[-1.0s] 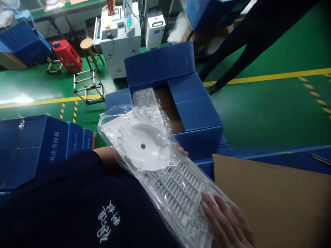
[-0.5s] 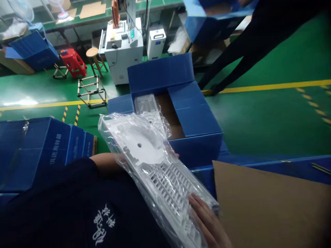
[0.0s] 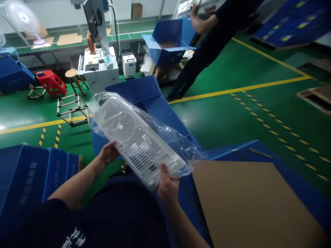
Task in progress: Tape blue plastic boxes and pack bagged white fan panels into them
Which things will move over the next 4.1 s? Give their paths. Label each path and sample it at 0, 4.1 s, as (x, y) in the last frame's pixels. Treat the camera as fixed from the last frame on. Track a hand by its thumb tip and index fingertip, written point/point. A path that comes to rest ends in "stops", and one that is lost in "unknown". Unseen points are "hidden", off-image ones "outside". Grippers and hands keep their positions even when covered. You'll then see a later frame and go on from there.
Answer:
brown cardboard sheet: (253, 205) (111, 140)
left hand: (116, 139)/(121, 138) (94, 134)/(93, 132)
right hand: (162, 163)/(159, 162) (130, 153)/(129, 157)

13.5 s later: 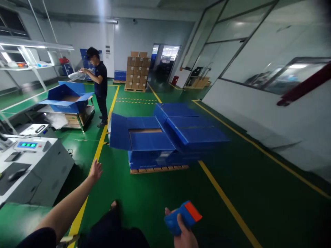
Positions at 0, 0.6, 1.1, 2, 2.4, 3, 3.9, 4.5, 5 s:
blue plastic box with flaps: (147, 143) (151, 141) (154, 143) (151, 139) (150, 136) (152, 137) (148, 125) stops
blue and orange tape dispenser: (183, 217) (187, 163) (187, 152) (178, 142) (169, 144) (162, 132) (148, 123) stops
left hand: (96, 160)/(100, 161) (147, 149)/(148, 143) (138, 136)/(130, 133) (136, 136)/(128, 133) (145, 144)/(148, 138) (148, 143)/(151, 139) (147, 117)/(148, 118) (144, 112)/(143, 114) (143, 114)/(143, 115)
right hand: (178, 211)/(172, 210) (184, 158)/(184, 162) (183, 148)/(182, 151) (174, 140)/(176, 145) (163, 143)/(166, 148) (164, 130)/(161, 137) (149, 120)/(148, 127) stops

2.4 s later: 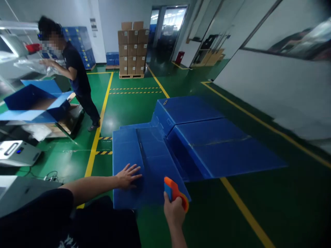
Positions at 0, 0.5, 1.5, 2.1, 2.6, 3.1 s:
blue plastic box with flaps: (145, 165) (148, 168) (140, 151) stops
blue and orange tape dispenser: (175, 194) (163, 173) (140, 147) (144, 150) (142, 147) (143, 147)
left hand: (135, 189)/(141, 175) (141, 185)/(147, 172) (140, 131)/(142, 132) (136, 121)/(135, 124) (136, 121)/(136, 123) (139, 131)/(136, 131)
right hand: (166, 191)/(170, 198) (165, 172)/(161, 180) (141, 142)/(141, 152) (142, 146)/(144, 155) (141, 143)/(143, 152) (142, 143)/(144, 151)

